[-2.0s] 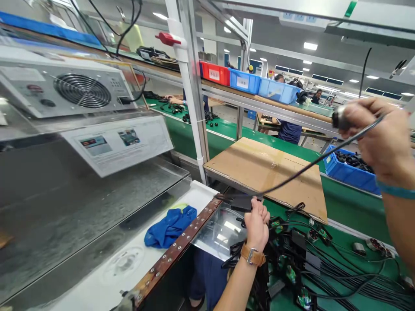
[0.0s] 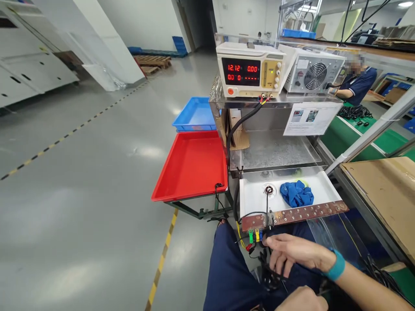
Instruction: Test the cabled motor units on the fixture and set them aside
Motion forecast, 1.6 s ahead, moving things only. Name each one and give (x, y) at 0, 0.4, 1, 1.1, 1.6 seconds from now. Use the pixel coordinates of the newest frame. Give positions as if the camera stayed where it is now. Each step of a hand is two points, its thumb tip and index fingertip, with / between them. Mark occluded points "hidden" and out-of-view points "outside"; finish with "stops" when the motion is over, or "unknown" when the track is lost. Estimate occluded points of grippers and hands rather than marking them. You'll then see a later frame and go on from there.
cabled motor unit with black control box: (268, 232) (268, 236) (269, 226) (270, 225) (267, 217)
right hand: (265, 237)/(268, 252) (270, 246)/(276, 256) (271, 249)/(269, 237) (273, 256)/(271, 244) (270, 193)/(268, 187)

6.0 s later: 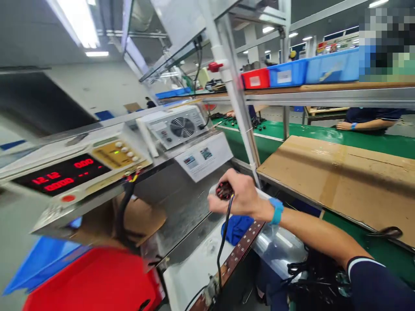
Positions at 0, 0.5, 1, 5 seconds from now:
cabled motor unit with black control box: (226, 223) (291, 149) (337, 138) hidden
right hand: (212, 196)/(222, 185) (386, 131)/(393, 138) unknown

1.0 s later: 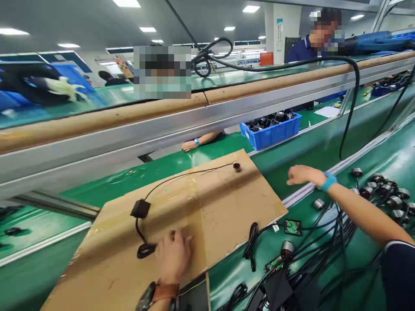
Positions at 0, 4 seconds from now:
left hand: (188, 236)/(185, 234) outside

